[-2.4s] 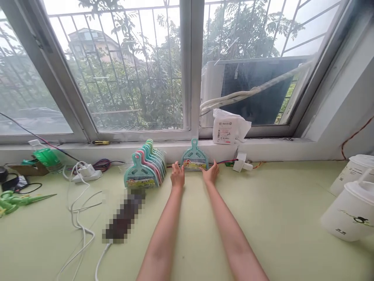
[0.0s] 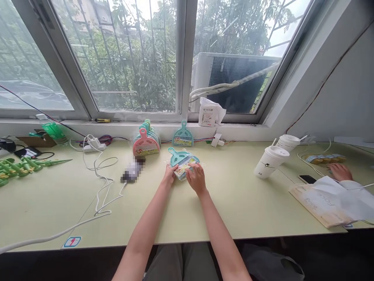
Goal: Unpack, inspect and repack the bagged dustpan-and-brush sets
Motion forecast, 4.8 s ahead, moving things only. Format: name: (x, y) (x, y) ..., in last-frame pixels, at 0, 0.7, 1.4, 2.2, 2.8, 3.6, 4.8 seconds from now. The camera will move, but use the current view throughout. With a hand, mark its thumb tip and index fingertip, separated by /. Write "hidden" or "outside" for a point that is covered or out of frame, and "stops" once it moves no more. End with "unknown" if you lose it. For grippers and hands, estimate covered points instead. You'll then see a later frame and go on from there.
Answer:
teal dustpan: (183, 162) (190, 159) (191, 165) (188, 163) (199, 173) (178, 159) (192, 183)
teal hand brush: (182, 162) (189, 158) (190, 164) (187, 163) (193, 174) (199, 169) (216, 180)
yellow printed label card: (185, 169) (192, 164) (195, 169) (194, 170) (244, 174) stops
clear plastic bag: (183, 164) (188, 161) (176, 162) (168, 157) stops
left hand: (180, 164)/(178, 161) (178, 161)/(181, 158) (164, 158)/(167, 158) (178, 162)/(178, 158) (188, 166)/(191, 166) (171, 159)/(171, 153) (181, 169)/(180, 173)
right hand: (186, 172)/(184, 172) (197, 165)/(203, 162) (198, 166)/(206, 160) (195, 169)/(196, 171) (193, 166)/(193, 167) (201, 164)/(203, 162) (214, 172)/(216, 173)

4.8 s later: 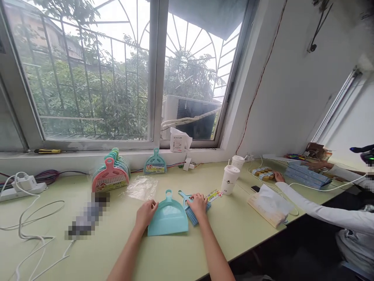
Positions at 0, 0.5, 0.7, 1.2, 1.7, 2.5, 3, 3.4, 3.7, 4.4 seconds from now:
teal dustpan: (168, 217) (168, 207) (171, 211) (181, 208) (179, 208) (162, 198) (162, 198) (163, 197) (164, 198) (163, 195)
teal hand brush: (192, 208) (196, 205) (188, 203) (181, 208) (180, 208) (162, 198) (162, 198) (162, 197) (163, 198) (162, 195)
yellow printed label card: (214, 195) (214, 195) (214, 195) (214, 195) (214, 195) (216, 195) (191, 191) (186, 196) (192, 196) (188, 194)
left hand: (156, 202)/(155, 207) (154, 205)/(151, 213) (162, 207)/(159, 216) (165, 210)/(170, 205) (162, 209)/(168, 208) (156, 198)/(152, 193) (151, 194)/(154, 193) (152, 195)/(154, 193) (153, 196)/(153, 193) (158, 199)/(156, 194)
right hand: (190, 200)/(191, 199) (194, 197)/(195, 197) (186, 196)/(187, 195) (173, 208)/(174, 205) (173, 207)/(173, 205) (197, 195)/(199, 190) (195, 200)/(190, 196) (194, 198)/(188, 196) (188, 197)/(190, 195) (190, 192)/(190, 190)

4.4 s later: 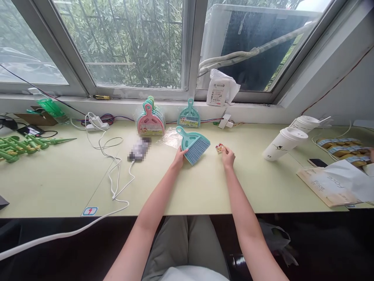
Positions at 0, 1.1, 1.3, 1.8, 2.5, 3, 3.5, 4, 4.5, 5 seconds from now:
teal dustpan: (194, 145) (197, 145) (195, 144) (196, 145) (202, 148) (201, 156) (201, 152) (197, 146) (199, 142) (202, 144)
teal hand brush: (193, 145) (196, 145) (195, 144) (196, 145) (202, 148) (200, 156) (200, 152) (196, 146) (198, 141) (202, 144)
yellow printed label card: (221, 149) (201, 152) (199, 149) (201, 151) (208, 152) (208, 157) (207, 153) (201, 151) (205, 148) (208, 149)
clear plastic bag: (171, 138) (171, 138) (171, 138) (171, 138) (175, 141) (168, 147) (172, 143) (185, 133) (197, 130) (202, 142)
left hand: (190, 149)/(187, 144) (194, 152)/(191, 144) (192, 150)/(190, 143) (193, 151)/(190, 142) (181, 148)/(183, 153) (174, 150)/(176, 150) (176, 145)/(176, 147) (185, 144)/(176, 138) (193, 146)/(193, 144) (200, 154)/(203, 151)
right hand: (223, 148)/(223, 146) (195, 153)/(200, 142) (203, 149)/(210, 142) (201, 152)/(201, 150) (208, 153)/(208, 151) (210, 159)/(208, 156) (206, 155)/(206, 153) (201, 151)/(202, 150) (203, 149)/(203, 148) (204, 150)/(206, 150)

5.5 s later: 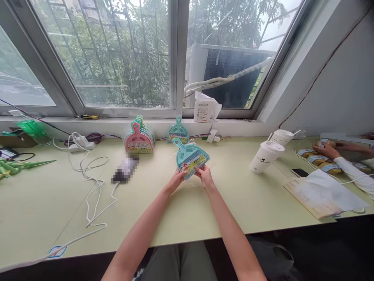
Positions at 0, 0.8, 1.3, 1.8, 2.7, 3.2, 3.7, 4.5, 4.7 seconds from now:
teal dustpan: (191, 158) (184, 161) (188, 163) (188, 164) (192, 157) (180, 147) (178, 132) stops
teal hand brush: (190, 157) (183, 160) (187, 162) (188, 163) (192, 156) (180, 146) (178, 132) stops
yellow printed label card: (193, 165) (186, 166) (190, 168) (189, 172) (190, 166) (180, 155) (178, 139) stops
clear plastic bag: (191, 158) (184, 162) (188, 164) (189, 166) (192, 159) (180, 149) (178, 133) stops
left hand: (187, 170)/(187, 163) (176, 168)/(178, 162) (182, 173)/(183, 169) (183, 176)/(184, 167) (178, 166)/(178, 162) (169, 156)/(170, 154) (168, 140)/(167, 137) (169, 140)/(165, 136) (167, 144)/(164, 138)
right hand: (194, 165)/(196, 164) (199, 166)/(199, 164) (202, 163)/(203, 165) (200, 166)/(204, 164) (200, 166)/(205, 166) (191, 155)/(192, 154) (188, 139)/(192, 133) (187, 136)/(193, 132) (193, 142)/(198, 138)

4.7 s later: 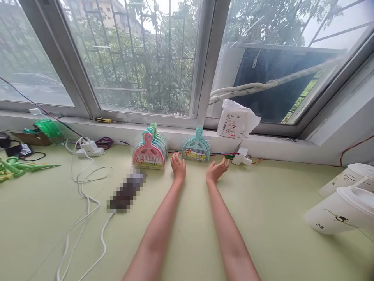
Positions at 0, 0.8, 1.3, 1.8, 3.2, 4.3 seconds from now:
pink dustpan: (148, 154) (148, 155) (150, 154) (191, 172) (191, 193) (218, 186)
pink hand brush: (148, 153) (147, 154) (149, 153) (191, 171) (190, 192) (216, 185)
yellow printed label card: (148, 164) (149, 165) (150, 163) (189, 184) (198, 197) (223, 191)
clear plastic bag: (148, 155) (148, 156) (150, 155) (190, 172) (192, 185) (140, 175)
left hand: (182, 160)/(179, 152) (140, 165)/(132, 157) (141, 162)/(135, 160) (178, 178)/(175, 174) (174, 184)/(175, 183) (143, 182)/(127, 179)
right hand: (216, 162)/(223, 157) (204, 207)/(198, 200) (203, 204)/(194, 199) (200, 206)/(192, 197) (206, 199)/(210, 186) (230, 198)/(234, 189)

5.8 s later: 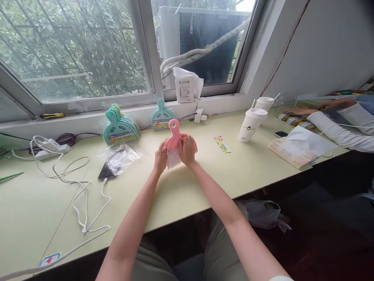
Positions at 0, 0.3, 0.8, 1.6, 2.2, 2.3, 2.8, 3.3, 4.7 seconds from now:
pink dustpan: (179, 145) (177, 145) (164, 143) (169, 159) (182, 156) (183, 155) (182, 155) (183, 156) (159, 152)
pink hand brush: (174, 146) (172, 147) (173, 148) (206, 148) (182, 155) (183, 154) (182, 154) (182, 155) (159, 151)
yellow printed label card: (222, 144) (222, 144) (222, 144) (222, 144) (222, 144) (222, 144) (222, 144) (222, 144) (189, 149)
left hand: (166, 147)/(169, 139) (166, 146)/(167, 138) (159, 149)/(155, 137) (158, 154)/(156, 155) (174, 160)/(174, 162) (170, 160)/(171, 156) (169, 162)/(175, 159) (169, 161)/(175, 160) (154, 153)/(152, 150)
right hand: (180, 142)/(179, 144) (177, 143)/(177, 143) (174, 143)/(177, 142) (197, 145)/(201, 146) (176, 154)/(176, 152) (176, 154)/(176, 153) (175, 157)/(173, 156) (175, 156)/(174, 157) (194, 148)/(191, 147)

